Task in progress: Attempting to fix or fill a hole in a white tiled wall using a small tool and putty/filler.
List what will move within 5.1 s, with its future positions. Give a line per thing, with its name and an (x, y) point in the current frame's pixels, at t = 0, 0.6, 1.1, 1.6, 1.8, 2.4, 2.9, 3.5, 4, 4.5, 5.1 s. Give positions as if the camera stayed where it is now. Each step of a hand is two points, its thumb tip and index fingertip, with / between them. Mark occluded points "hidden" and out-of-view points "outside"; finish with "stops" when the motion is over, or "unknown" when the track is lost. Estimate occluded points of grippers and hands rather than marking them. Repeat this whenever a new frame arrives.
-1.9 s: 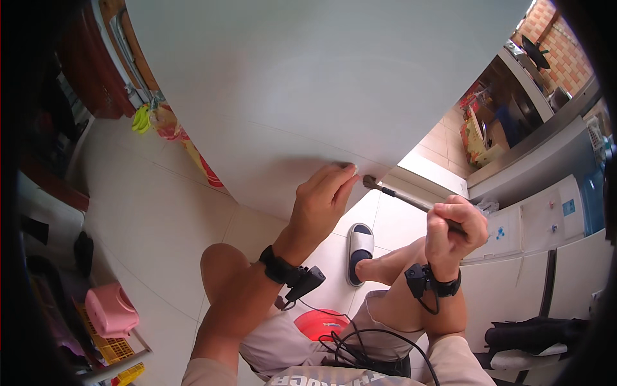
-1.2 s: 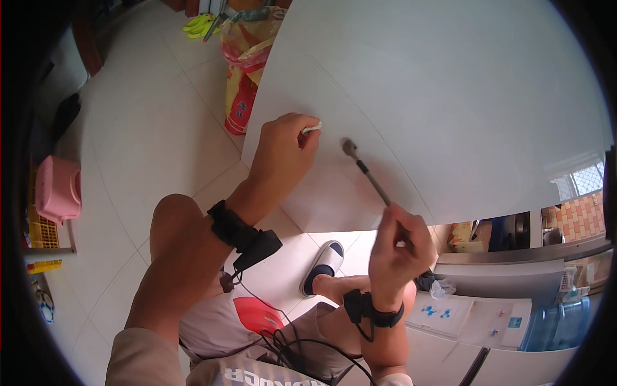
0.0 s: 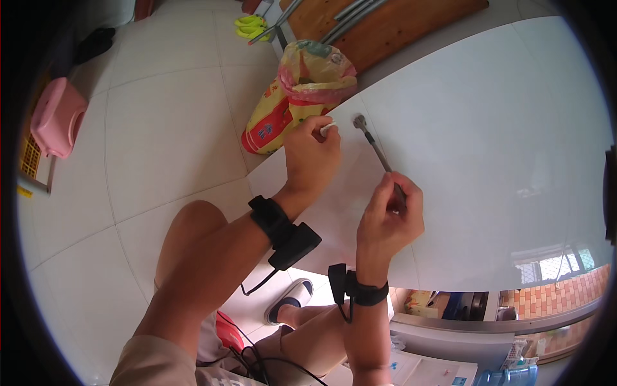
long-handled metal tool: (381, 156) (373, 176) (412, 245) (380, 210) (370, 186) (391, 216) (377, 236) (400, 264) (404, 285) (426, 306) (430, 314)
small white chalk-like stick: (328, 128) (330, 125) (357, 168) (343, 165) (337, 164) (321, 161) (352, 180) (343, 209) (337, 216) (347, 220) (356, 240)
left hand: (335, 128)/(332, 124) (335, 127)/(332, 122) (359, 169)/(358, 164) (314, 207)/(315, 207) (317, 219)/(319, 218) (314, 160)/(315, 159) (351, 182)/(351, 177) (344, 212)/(345, 209) (338, 220)/(342, 215) (347, 225)/(351, 219) (356, 244)/(361, 237)
right hand: (388, 176)/(389, 177) (380, 196)/(384, 194) (422, 264)/(420, 265) (389, 230)/(390, 228) (379, 204)/(382, 201) (394, 230)/(395, 230) (384, 256)/(381, 258) (399, 282)/(402, 284) (405, 294)/(410, 295) (424, 323)/(429, 323) (433, 325)/(436, 327)

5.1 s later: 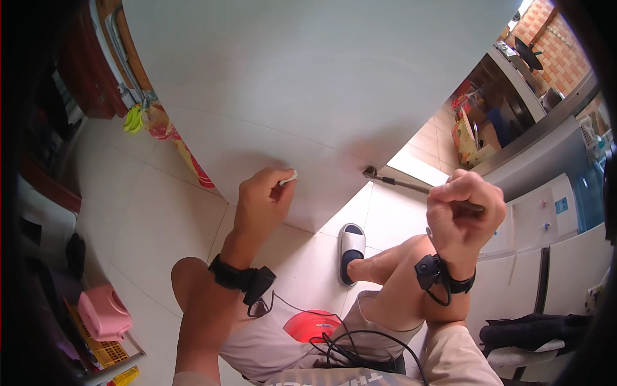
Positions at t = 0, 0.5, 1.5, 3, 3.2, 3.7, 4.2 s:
long-handled metal tool: (416, 188) (381, 185) hidden (336, 221) (340, 221) (337, 220) hidden
small white chalk-like stick: (288, 179) (325, 177) (196, 190) hidden hidden hidden hidden
left hand: (293, 182)/(291, 173) (331, 179)/(331, 171) (202, 196)/(201, 183) (169, 182)/(168, 169) (201, 145)/(197, 134) (196, 172)/(195, 166) (218, 209)/(217, 197)
right hand: (436, 198)/(440, 199) (385, 185)/(395, 184) (313, 237)/(301, 228) (331, 202)/(323, 190) (337, 216)/(327, 201) (334, 224)/(321, 202) (320, 224)/(322, 217)

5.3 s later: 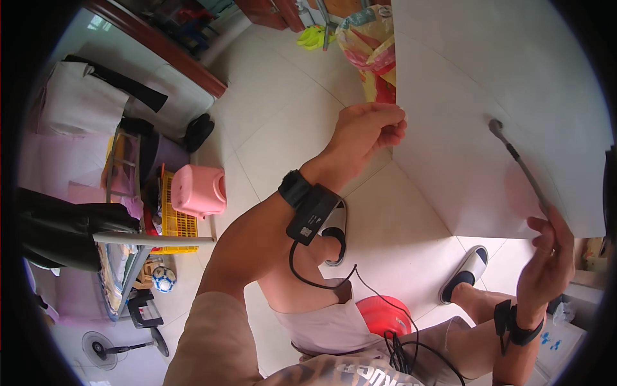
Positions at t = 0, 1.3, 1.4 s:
long-handled metal tool: (529, 177) (483, 137) (484, 138)
small white chalk-like stick: (400, 123) (399, 111) (400, 107)
right hand: (551, 230)/(551, 207) (513, 190)/(509, 174) (511, 188)/(505, 170)

